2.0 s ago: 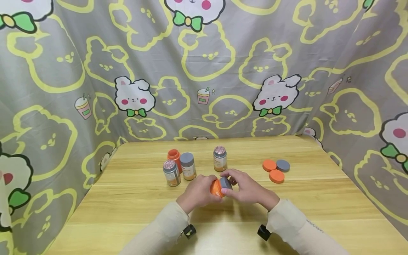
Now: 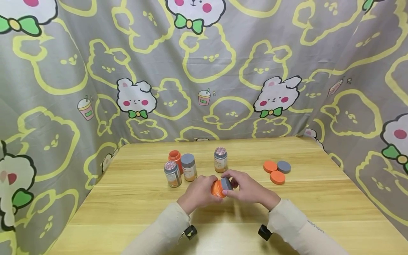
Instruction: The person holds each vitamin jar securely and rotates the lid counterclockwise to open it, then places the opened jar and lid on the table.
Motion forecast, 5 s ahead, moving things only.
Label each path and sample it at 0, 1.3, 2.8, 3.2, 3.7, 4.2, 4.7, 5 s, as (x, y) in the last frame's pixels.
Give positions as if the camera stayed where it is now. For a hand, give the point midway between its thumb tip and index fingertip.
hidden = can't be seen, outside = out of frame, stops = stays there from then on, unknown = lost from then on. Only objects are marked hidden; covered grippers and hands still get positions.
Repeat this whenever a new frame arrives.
orange vitamin jar with foil seal: (217, 190) (217, 190) (214, 188) (203, 185) (190, 185) (183, 186) stops
gray screw lid: (227, 184) (227, 184) (235, 179) (251, 173) (271, 170) (282, 172) (287, 173) (290, 173)
left hand: (221, 193) (221, 193) (216, 191) (206, 189) (194, 185) (187, 186) (185, 185) (184, 184)
right hand: (222, 186) (222, 184) (231, 180) (248, 173) (268, 169) (279, 170) (285, 172) (287, 171)

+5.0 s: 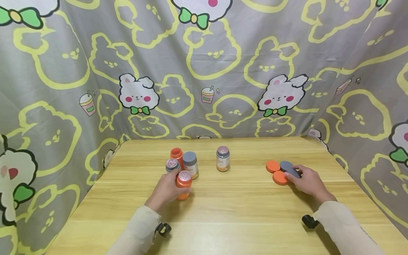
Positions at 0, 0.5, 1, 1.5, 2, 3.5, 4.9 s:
gray vitamin jar with white label: (192, 168) (192, 168) (192, 168) (192, 168) (192, 168) (193, 169) (217, 184)
gray screw lid: (190, 157) (190, 157) (190, 157) (190, 157) (190, 157) (193, 158) (224, 175)
left hand: (186, 183) (183, 182) (183, 182) (182, 183) (181, 182) (205, 195) (220, 186)
right hand: (291, 172) (294, 172) (292, 173) (291, 173) (274, 161) (192, 164) (219, 175)

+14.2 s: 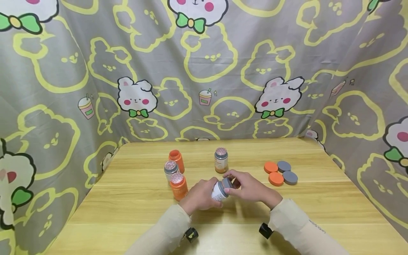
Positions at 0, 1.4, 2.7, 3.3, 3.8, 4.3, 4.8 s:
gray vitamin jar with white label: (219, 191) (219, 192) (219, 189) (216, 182) (215, 178) (213, 175) (212, 175)
gray screw lid: (228, 184) (229, 184) (233, 181) (253, 175) (278, 172) (288, 169) (297, 168)
left hand: (221, 198) (223, 199) (221, 197) (219, 187) (218, 182) (216, 178) (215, 177)
right hand: (224, 186) (224, 186) (228, 183) (248, 175) (275, 169) (285, 167) (295, 165)

